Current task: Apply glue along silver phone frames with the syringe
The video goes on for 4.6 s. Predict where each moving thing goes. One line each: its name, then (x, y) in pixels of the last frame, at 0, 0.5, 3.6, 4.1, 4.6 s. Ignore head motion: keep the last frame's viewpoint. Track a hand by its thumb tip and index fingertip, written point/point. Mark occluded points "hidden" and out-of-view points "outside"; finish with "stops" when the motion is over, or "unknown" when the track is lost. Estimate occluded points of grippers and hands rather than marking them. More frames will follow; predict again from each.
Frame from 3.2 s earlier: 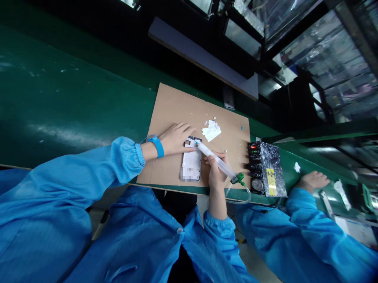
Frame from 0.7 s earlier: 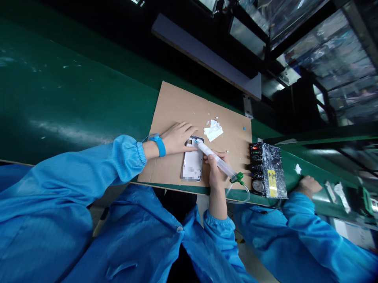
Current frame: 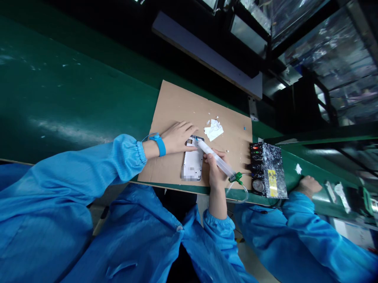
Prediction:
glue syringe with green cap: (216, 159) (217, 160) hidden hidden (223, 163)
silver phone frame: (193, 159) (192, 159) (287, 38) stops
left hand: (196, 148)/(198, 132) (197, 148)/(198, 132) (169, 105)/(164, 88) stops

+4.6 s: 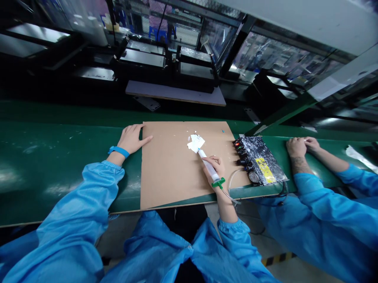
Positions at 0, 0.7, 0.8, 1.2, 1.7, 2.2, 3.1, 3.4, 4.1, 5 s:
glue syringe with green cap: (210, 167) (206, 168) (208, 169) (211, 164) (216, 167) (216, 167) (218, 170) stops
white paper wipe: (196, 142) (196, 142) (196, 142) (196, 142) (194, 150) (194, 153) (193, 154) (192, 153) (192, 156) (194, 157)
left hand: (152, 136)/(145, 126) (160, 141)/(160, 135) (168, 147)/(170, 142) (177, 156)/(179, 150) (177, 156)/(178, 149) (183, 159)/(187, 154) (179, 160)/(183, 164) (179, 160)/(183, 162) (182, 160)/(190, 155) (189, 160)/(190, 157)
right hand: (204, 163)/(202, 160) (198, 165)/(198, 160) (199, 165)/(199, 161) (204, 161)/(204, 156) (207, 162)/(208, 159) (207, 162)/(207, 160) (208, 163)/(208, 163) (206, 164)/(206, 163) (206, 164)/(206, 164) (207, 164)/(207, 166)

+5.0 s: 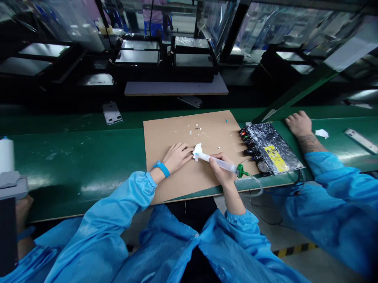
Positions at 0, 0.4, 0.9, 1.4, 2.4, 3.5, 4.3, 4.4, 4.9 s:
glue syringe with green cap: (221, 164) (223, 163) (241, 162) (237, 162) (224, 159) (212, 165) stops
silver phone frame: (112, 113) (112, 113) (112, 113) (121, 109) (191, 169) (179, 166) stops
white paper wipe: (197, 152) (199, 152) (205, 141) stops
left hand: (192, 155)/(193, 152) (195, 154)/(196, 153) (199, 141)/(202, 137) (139, 119)/(118, 109) (174, 165)/(170, 147) (188, 167)/(187, 146) stops
right hand: (210, 157)/(211, 159) (214, 156)/(213, 159) (237, 154)/(236, 157) (231, 153)/(230, 155) (266, 126)/(265, 135) (200, 164)/(203, 160) stops

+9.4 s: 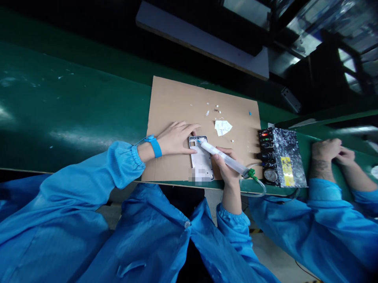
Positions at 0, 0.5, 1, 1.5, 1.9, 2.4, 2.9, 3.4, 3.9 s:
glue syringe with green cap: (225, 159) (225, 159) (226, 160) (228, 160) (228, 160) (230, 160) (237, 160) (238, 160) (237, 156)
silver phone frame: (201, 159) (201, 159) (201, 158) (201, 158) (202, 159) (203, 160) (195, 152) (158, 30) (158, 30)
left hand: (195, 152)/(201, 129) (195, 151)/(201, 129) (195, 152)/(201, 129) (195, 152)/(201, 129) (195, 152)/(201, 128) (196, 152)/(201, 128) (186, 130)/(186, 100) (166, 96)/(164, 88) (176, 108)/(175, 99)
right hand: (214, 154)/(215, 150) (213, 154)/(215, 149) (214, 154)/(215, 150) (216, 153)/(217, 151) (216, 153)/(217, 151) (219, 153)/(219, 151) (229, 152)/(229, 149) (231, 150)/(231, 147) (234, 148)/(232, 144)

